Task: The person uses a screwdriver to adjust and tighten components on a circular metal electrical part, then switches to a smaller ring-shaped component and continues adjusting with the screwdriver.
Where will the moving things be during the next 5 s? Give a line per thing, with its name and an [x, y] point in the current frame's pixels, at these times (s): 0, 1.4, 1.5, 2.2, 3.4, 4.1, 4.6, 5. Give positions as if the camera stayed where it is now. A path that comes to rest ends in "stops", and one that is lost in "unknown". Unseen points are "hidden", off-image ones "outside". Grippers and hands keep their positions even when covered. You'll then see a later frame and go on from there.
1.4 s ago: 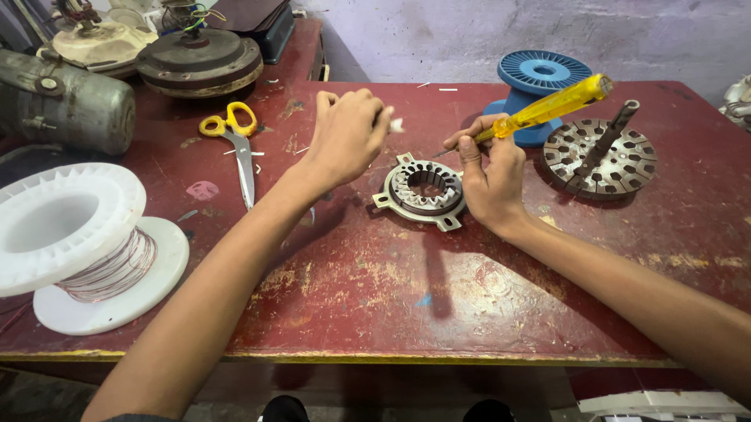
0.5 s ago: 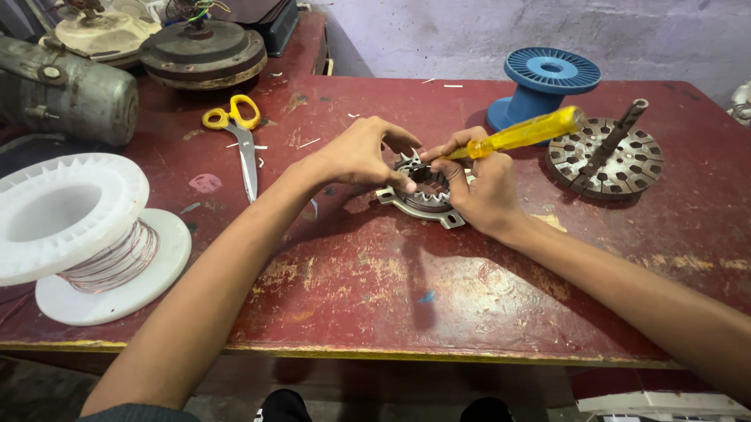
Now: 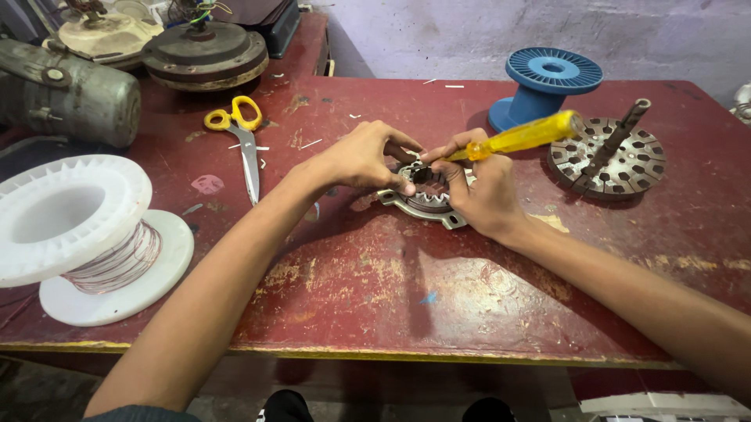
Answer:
yellow-handled screwdriver: [512, 141] [510, 149] [502, 148] [501, 142] [496, 144] [510, 145] stops

